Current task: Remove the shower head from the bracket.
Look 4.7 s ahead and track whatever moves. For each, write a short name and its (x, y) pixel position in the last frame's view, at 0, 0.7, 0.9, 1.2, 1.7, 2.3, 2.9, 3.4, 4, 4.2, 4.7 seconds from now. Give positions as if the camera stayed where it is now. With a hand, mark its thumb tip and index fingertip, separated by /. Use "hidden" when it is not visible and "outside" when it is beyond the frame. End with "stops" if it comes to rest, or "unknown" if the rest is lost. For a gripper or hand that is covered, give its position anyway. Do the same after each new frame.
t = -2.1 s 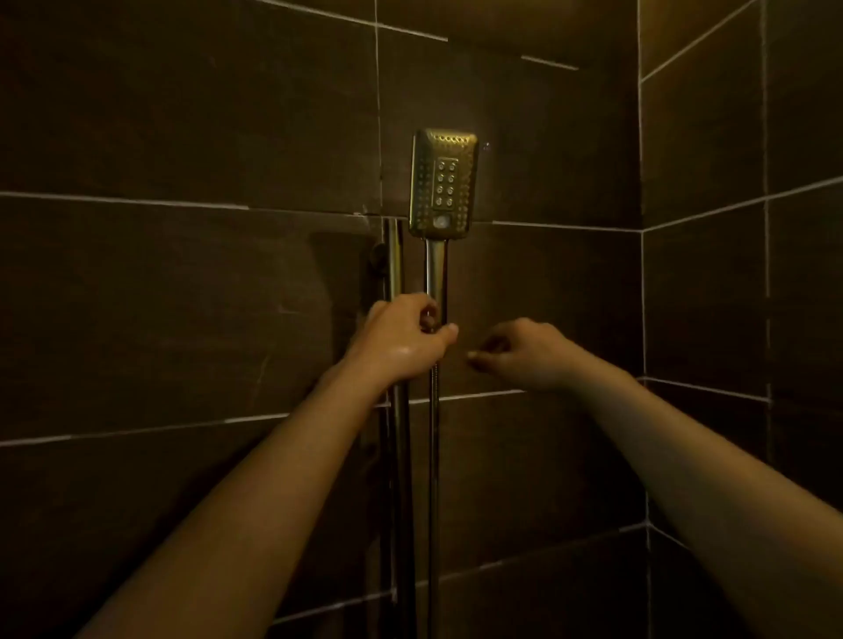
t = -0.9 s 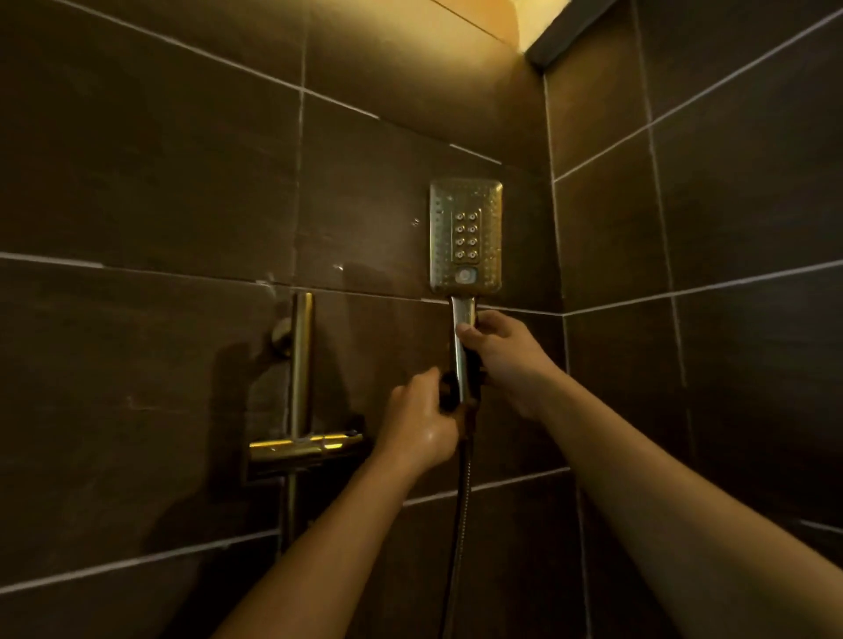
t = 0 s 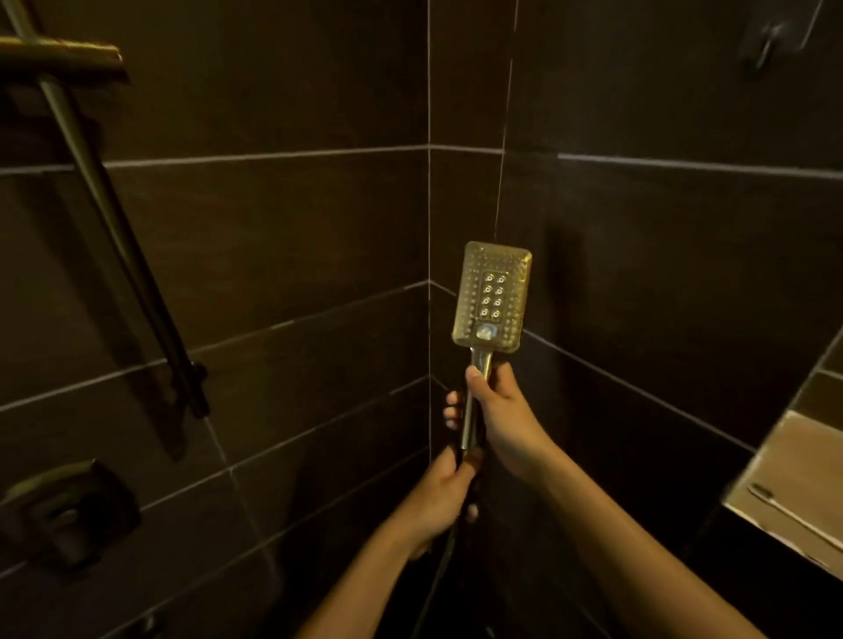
rectangular metal shower head: (489, 323) (378, 384) (363, 380) (353, 376) (324, 357) (327, 352) (356, 356) (327, 355) (318, 360) (316, 363) (326, 362)
flexible metal shower hose: (440, 573) outside (379, 631) (354, 620) (363, 604) (354, 603) (352, 605) (358, 610) (336, 618) (346, 621) (347, 621)
left hand: (478, 454)/(488, 446) (389, 523)/(384, 523) (378, 528)/(373, 523) (365, 503)/(353, 496) (371, 495)/(375, 496) (377, 469)/(366, 466) (377, 471)/(359, 466) (375, 477)/(363, 473) (366, 482)/(354, 484) (371, 484)/(357, 485) (364, 487)/(359, 488)
right hand: (468, 371)/(468, 362) (345, 423)/(359, 450) (315, 419)/(322, 447) (321, 418)/(332, 423) (351, 405)/(334, 421) (339, 410)/(336, 416) (346, 410)/(335, 404) (331, 411)/(328, 415) (312, 421)/(325, 419) (324, 426)/(319, 422) (325, 417)/(313, 419)

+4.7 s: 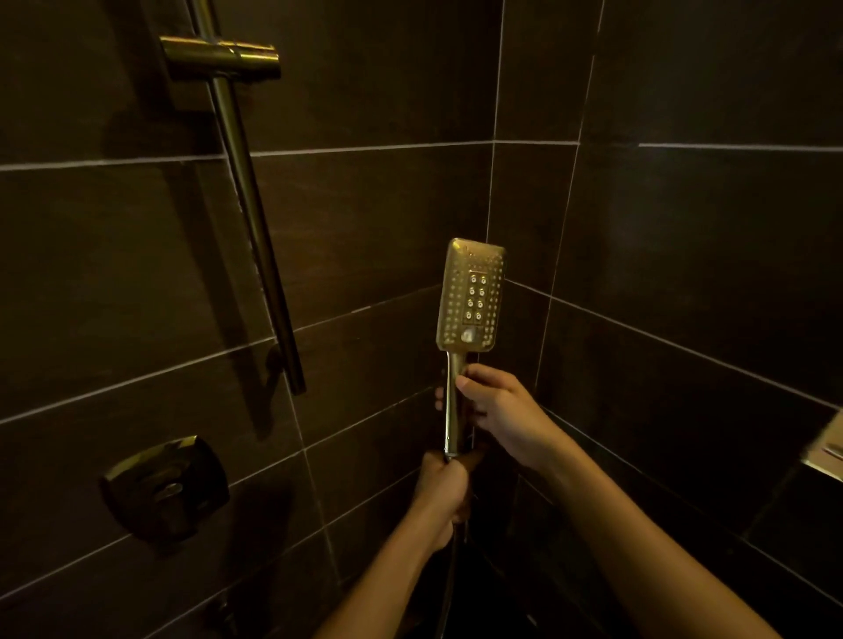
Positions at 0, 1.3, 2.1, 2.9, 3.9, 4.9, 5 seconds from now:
rectangular metal shower head: (469, 327) (443, 331) (458, 329) (475, 334) (433, 328) (472, 324) (473, 323)
flexible metal shower hose: (449, 582) (451, 592) (442, 591) (437, 589) (441, 601) (428, 592) (427, 590)
right hand: (459, 380)/(443, 383) (437, 391)/(441, 398) (451, 389)/(439, 390) (442, 387)/(439, 386) (430, 399)/(424, 377) (424, 389)/(435, 358) (423, 386)/(434, 362)

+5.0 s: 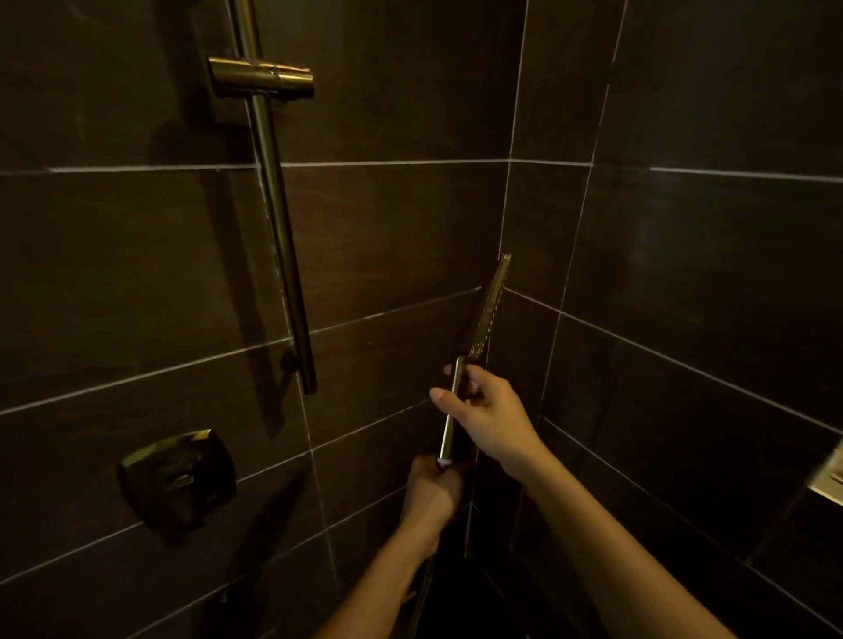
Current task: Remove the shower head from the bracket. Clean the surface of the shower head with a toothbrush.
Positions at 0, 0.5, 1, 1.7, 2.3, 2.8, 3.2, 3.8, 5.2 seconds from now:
rectangular metal shower head: (482, 332) (458, 332) (486, 301) (542, 326) (521, 285) (467, 210) (458, 201) (462, 201) (673, 375)
flexible metal shower hose: (427, 590) (437, 585) (431, 557) (467, 544) (443, 418) (364, 269) (321, 206) (321, 246) hidden
left hand: (472, 453)/(455, 458) (484, 453)/(467, 452) (485, 425)/(478, 432) (508, 421)/(507, 429) (485, 328)/(470, 330) (390, 138)/(370, 119) (322, 33)/(317, 21) (313, 56)/(308, 53) (673, 457)/(675, 442)
right hand: (432, 389)/(443, 367) (439, 392)/(439, 370) (467, 353)/(466, 333) (540, 349)/(538, 349) (523, 308)/(519, 318) (462, 240)/(456, 232) (449, 230)/(446, 218) (450, 228)/(444, 227) (732, 389)/(707, 404)

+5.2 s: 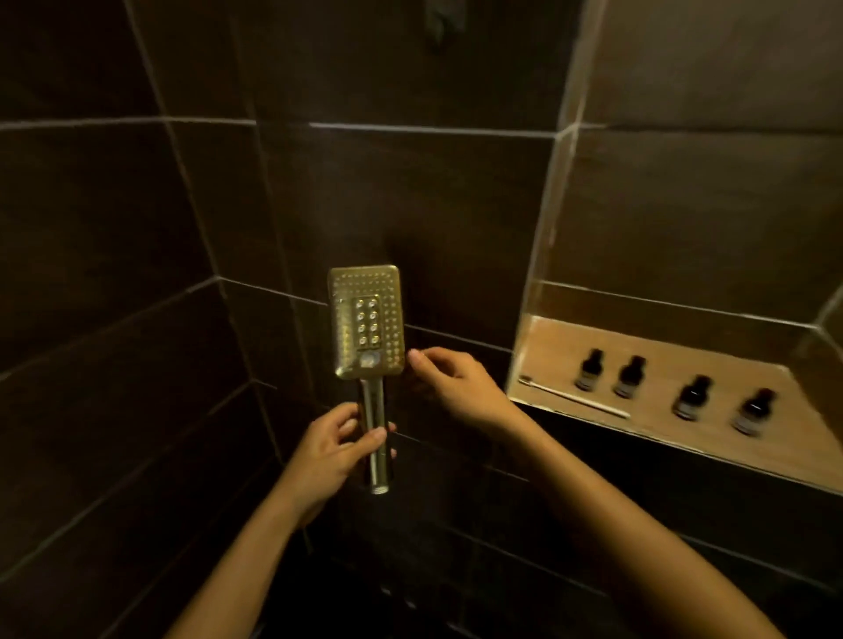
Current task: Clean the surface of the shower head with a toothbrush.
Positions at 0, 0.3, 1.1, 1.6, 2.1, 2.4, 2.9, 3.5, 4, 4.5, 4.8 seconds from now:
rectangular metal shower head: (369, 349) (442, 409) (458, 439) (442, 477) (405, 494) (401, 501) (402, 509) (404, 510) (402, 507) (403, 510) (399, 516)
white toothbrush: (574, 398) (569, 394) (543, 411) (473, 494) (441, 519) (434, 507) (431, 532) (452, 465) (453, 465) (455, 462) (450, 500)
left hand: (382, 434)/(384, 416) (454, 489)/(453, 471) (462, 512)/(460, 487) (441, 537)/(444, 536) (396, 555)/(399, 553) (390, 564)/(394, 560) (388, 574)/(391, 566) (396, 573)/(401, 578) (393, 571)/(399, 573) (397, 573)/(403, 575) (390, 580)/(397, 582)
right hand: (406, 354)/(402, 368) (570, 405)/(564, 381) (547, 420)/(538, 426) (476, 489)/(470, 487) (455, 506)/(448, 506) (449, 496)/(448, 501) (446, 520)/(448, 522) (459, 468)/(464, 473) (461, 465)/(465, 469) (462, 463)/(467, 469) (464, 490)/(464, 496)

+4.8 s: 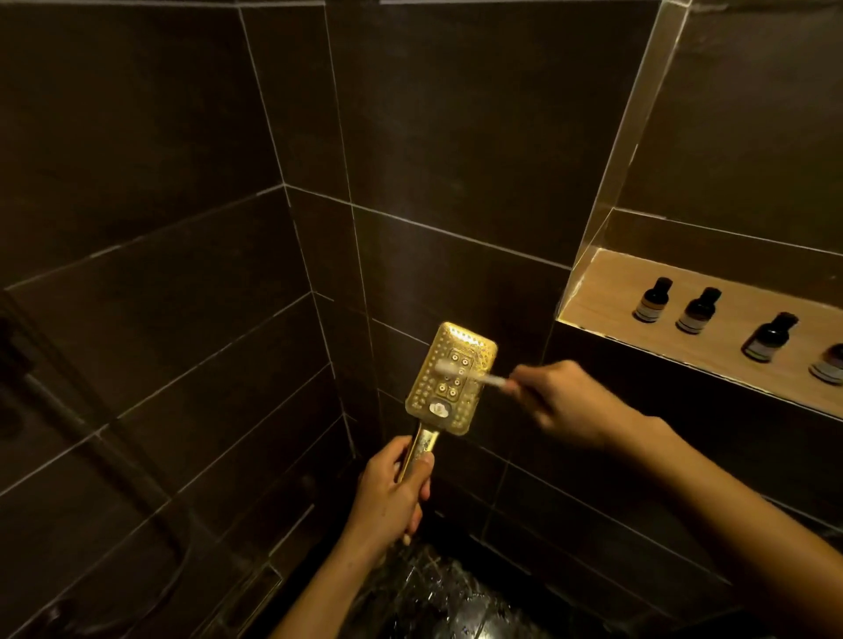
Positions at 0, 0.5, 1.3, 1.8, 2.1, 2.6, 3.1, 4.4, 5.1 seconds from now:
rectangular metal shower head: (443, 402) (443, 399) (431, 401) (423, 398) (419, 395) (420, 398) (424, 395) (442, 398) (435, 402)
white toothbrush: (495, 381) (487, 397) (511, 358) (506, 346) (494, 373) (502, 368) (501, 391) (492, 394) (471, 404)
right hand: (508, 385)/(507, 393) (502, 394)/(503, 402) (517, 372)/(516, 380) (515, 360)/(513, 364) (506, 379)/(505, 386) (512, 377)/(510, 382) (512, 394)/(514, 404) (508, 388)/(507, 396) (485, 401)/(491, 410)

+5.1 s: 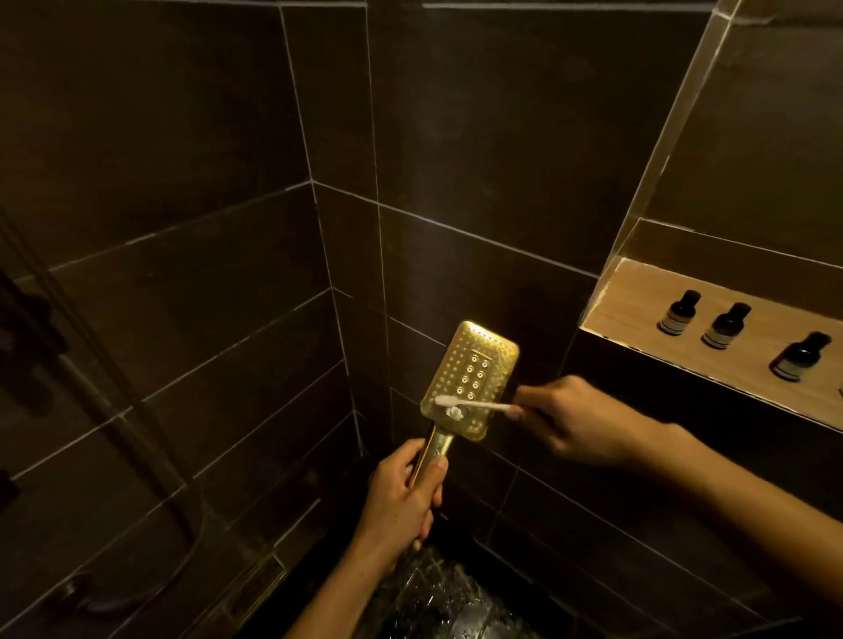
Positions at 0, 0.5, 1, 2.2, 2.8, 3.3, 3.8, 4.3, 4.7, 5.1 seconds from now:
rectangular metal shower head: (461, 403) (455, 402) (451, 405) (458, 406) (462, 403) (491, 408) (499, 402) (505, 394) (519, 391) (518, 393)
white toothbrush: (498, 407) (483, 421) (487, 407) (531, 369) (534, 426) (539, 400) (534, 416) (596, 343) (658, 340) (655, 340)
left hand: (443, 455)/(449, 456) (438, 453)/(444, 456) (436, 457)/(443, 460) (451, 461)/(458, 467) (458, 458)/(462, 466) (480, 459)/(488, 460) (486, 451)/(494, 454) (499, 440)/(508, 441) (517, 438)/(525, 437) (518, 441)/(525, 444)
right hand: (513, 404)/(517, 415) (495, 419)/(499, 426) (501, 407)/(507, 417) (538, 382)/(539, 394) (550, 427)/(546, 436) (556, 400)/(552, 409) (544, 422)/(550, 434) (608, 356)/(592, 353) (669, 349)/(666, 337) (666, 345)/(664, 336)

